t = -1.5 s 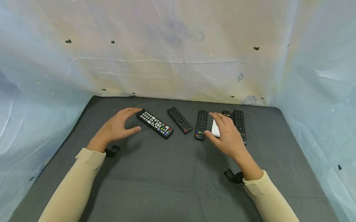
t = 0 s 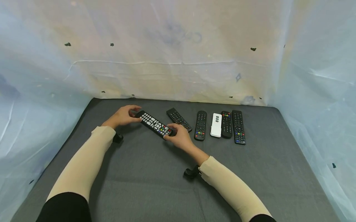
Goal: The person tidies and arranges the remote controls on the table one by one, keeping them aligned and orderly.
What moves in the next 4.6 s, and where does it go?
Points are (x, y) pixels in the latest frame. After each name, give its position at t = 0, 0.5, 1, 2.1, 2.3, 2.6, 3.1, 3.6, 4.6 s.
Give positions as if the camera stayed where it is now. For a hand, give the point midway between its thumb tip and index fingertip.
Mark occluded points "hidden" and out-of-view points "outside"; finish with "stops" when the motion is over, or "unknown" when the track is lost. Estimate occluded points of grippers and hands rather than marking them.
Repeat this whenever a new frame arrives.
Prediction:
left hand: (139, 114) (139, 114) (140, 114) (138, 115) (138, 115) (137, 116) (136, 117) (134, 121) (127, 133)
right hand: (163, 131) (162, 132) (162, 133) (162, 133) (162, 132) (163, 132) (165, 131) (167, 130) (166, 125)

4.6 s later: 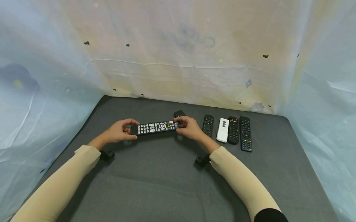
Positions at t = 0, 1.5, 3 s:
large black remote with white buttons: (155, 128) (150, 132) (147, 131)
left hand: (135, 131) (135, 145) (137, 145)
right hand: (173, 126) (163, 118) (152, 114)

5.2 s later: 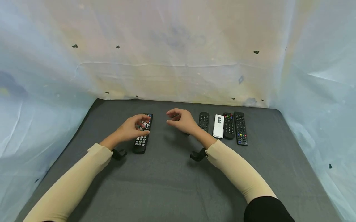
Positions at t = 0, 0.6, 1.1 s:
left hand: (148, 125) (165, 118) (172, 111)
right hand: (164, 118) (180, 123) (185, 126)

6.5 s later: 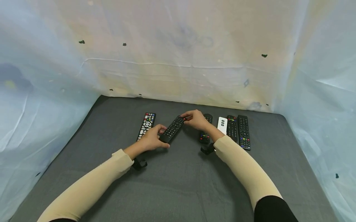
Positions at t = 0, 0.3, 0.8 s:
short black rectangular remote: (173, 129) (170, 130) (166, 131)
right hand: (180, 120) (175, 119) (169, 119)

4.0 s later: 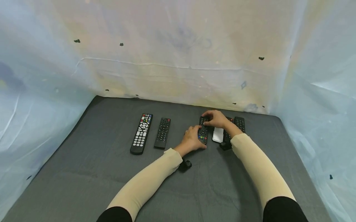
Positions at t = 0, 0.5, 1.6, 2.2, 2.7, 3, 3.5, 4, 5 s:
left hand: (202, 136) (202, 137) (200, 136) (198, 133) (196, 131) (193, 130) (192, 129) (190, 125) (189, 119)
right hand: (201, 120) (201, 120) (201, 119) (203, 118) (208, 118) (210, 120) (211, 123) (211, 127) (205, 135)

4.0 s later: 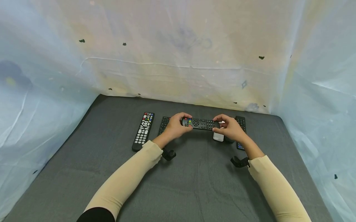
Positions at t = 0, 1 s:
right hand: (211, 126) (206, 134)

